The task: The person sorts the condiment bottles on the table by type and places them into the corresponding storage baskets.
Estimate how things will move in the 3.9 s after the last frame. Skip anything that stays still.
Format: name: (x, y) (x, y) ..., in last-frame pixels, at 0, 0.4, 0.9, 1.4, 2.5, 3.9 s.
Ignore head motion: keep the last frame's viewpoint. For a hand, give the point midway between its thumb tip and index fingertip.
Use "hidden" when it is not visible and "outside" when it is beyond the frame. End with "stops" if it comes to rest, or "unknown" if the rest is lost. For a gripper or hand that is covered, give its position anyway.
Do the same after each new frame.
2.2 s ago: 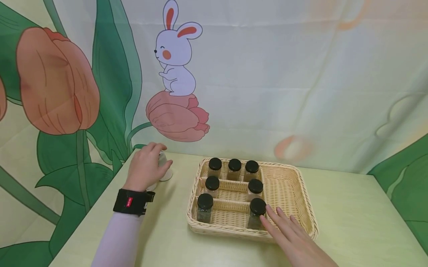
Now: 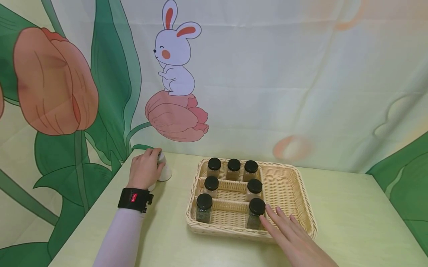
white seasoning shaker with blue-gray lid: (164, 167) (164, 167) (164, 167) hidden (165, 164) (190, 162)

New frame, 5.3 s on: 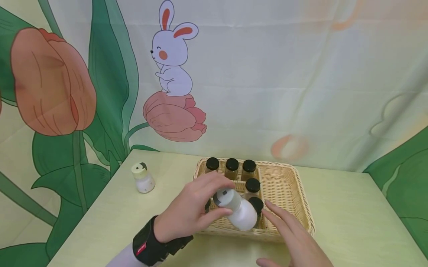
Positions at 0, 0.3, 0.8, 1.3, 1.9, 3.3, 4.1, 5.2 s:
white seasoning shaker with blue-gray lid: (237, 208) (245, 220) (254, 231) (258, 238) (259, 243) (259, 246) (258, 246) (266, 239)
left hand: (233, 197) (242, 208) (251, 220) (256, 229) (260, 233) (261, 239) (261, 240) (254, 228)
right hand: (255, 230) (254, 230) (253, 229) (251, 231) (249, 235) (248, 238) (249, 238) (255, 234)

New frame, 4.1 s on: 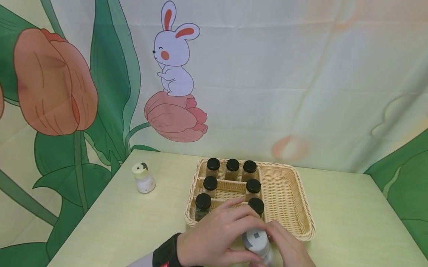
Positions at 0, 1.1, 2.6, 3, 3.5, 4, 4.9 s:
white seasoning shaker with blue-gray lid: (259, 246) (267, 240) (295, 190) (291, 184) (287, 181) (287, 180) (281, 177)
left hand: (262, 241) (255, 228) (251, 232) stops
right hand: (249, 238) (256, 235) (288, 184) (286, 178) (282, 177) (282, 176) (276, 172)

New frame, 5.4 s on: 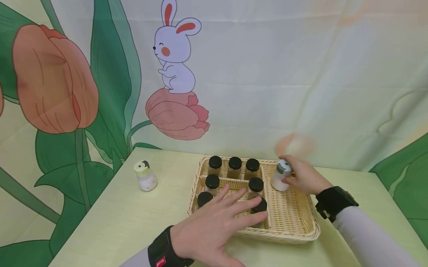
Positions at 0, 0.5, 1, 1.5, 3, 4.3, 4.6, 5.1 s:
right hand: (278, 167) (277, 168) (277, 168) (280, 166) (287, 190) (268, 227) (268, 235) (267, 237)

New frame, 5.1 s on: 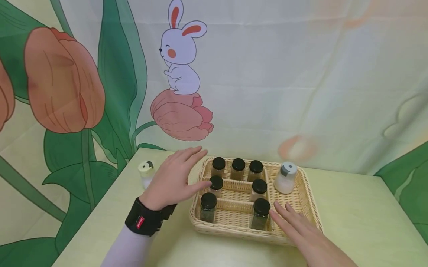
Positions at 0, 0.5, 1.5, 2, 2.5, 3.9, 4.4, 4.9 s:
white seasoning shaker with pale yellow lid: (146, 174) (146, 174) (146, 174) (146, 174) (151, 176) (154, 172) (161, 163) (174, 160)
left hand: (209, 166) (175, 152) (156, 160) (157, 164) (155, 168) (156, 164) (164, 158) (174, 155)

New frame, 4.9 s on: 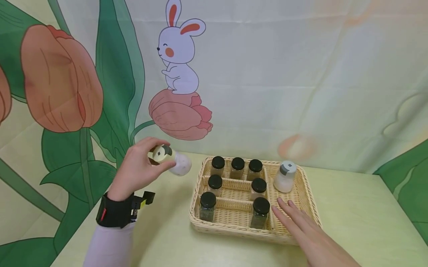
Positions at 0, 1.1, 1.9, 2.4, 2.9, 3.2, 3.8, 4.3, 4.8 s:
white seasoning shaker with pale yellow lid: (173, 160) (215, 187) (241, 216) (253, 232) (259, 236) (260, 238) (261, 240) stops
left hand: (173, 155) (216, 181) (242, 210) (254, 226) (260, 231) (262, 233) (264, 236) (266, 237) (266, 239)
right hand: (274, 236) (269, 228) (263, 224) (258, 228) (256, 234) stops

